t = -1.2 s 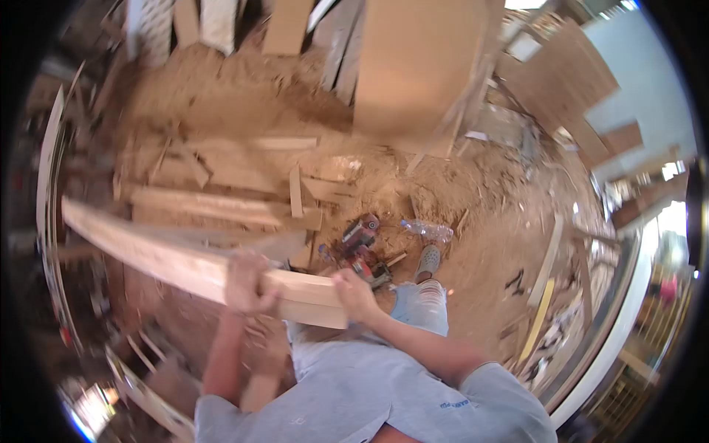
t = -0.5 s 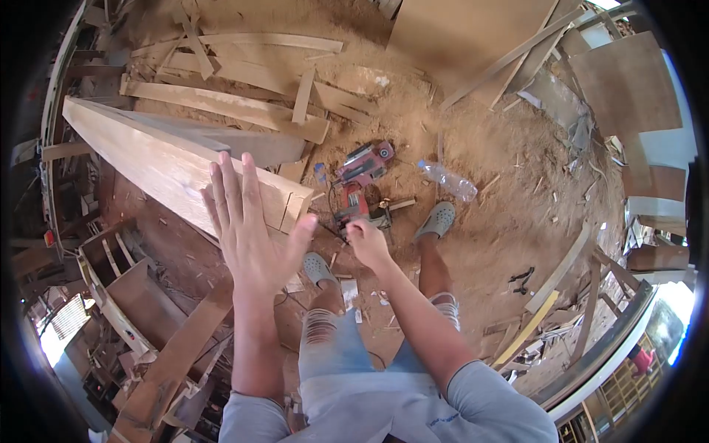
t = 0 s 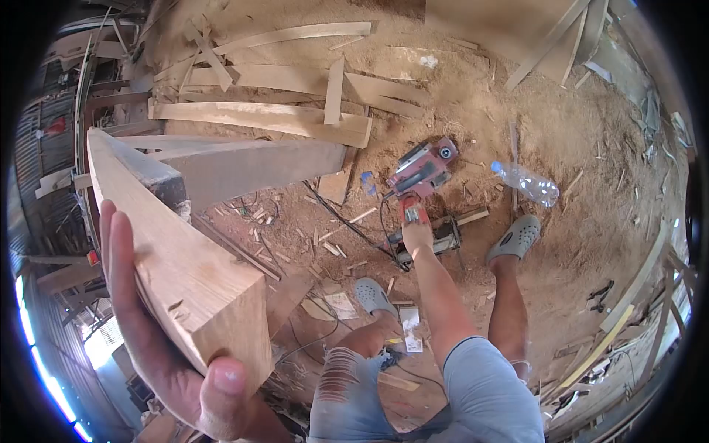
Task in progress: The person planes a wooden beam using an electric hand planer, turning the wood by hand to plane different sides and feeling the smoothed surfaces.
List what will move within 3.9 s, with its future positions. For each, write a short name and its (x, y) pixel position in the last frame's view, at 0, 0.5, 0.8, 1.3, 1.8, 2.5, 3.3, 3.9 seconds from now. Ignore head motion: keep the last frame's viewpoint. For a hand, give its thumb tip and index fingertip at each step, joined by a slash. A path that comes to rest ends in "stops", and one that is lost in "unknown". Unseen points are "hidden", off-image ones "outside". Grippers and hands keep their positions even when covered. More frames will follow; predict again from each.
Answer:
long pale wooden beam: (150, 233) (47, 175) (54, 147) (104, 156) (89, 181) (129, 167) (104, 168) (38, 217)
red and silver circular saw: (423, 230) (487, 220) (534, 140) (510, 122) stops
red electric hand planer: (422, 168) (422, 168) (422, 168) (422, 168) (428, 174) (435, 178) (429, 163) hidden
left hand: (220, 378)/(111, 217) (222, 362)/(123, 215) (217, 355)/(134, 213) (235, 361)/(136, 226) (242, 360)/(141, 227) (229, 358)/(120, 239) (246, 350)/(136, 211) (190, 360)/(96, 211)
right hand: (406, 231)/(407, 228) (501, 231)/(497, 220) (538, 142)/(532, 132) (469, 146)/(468, 130) (433, 176)/(451, 163) (434, 161)/(439, 150) (422, 174)/(427, 167) unknown

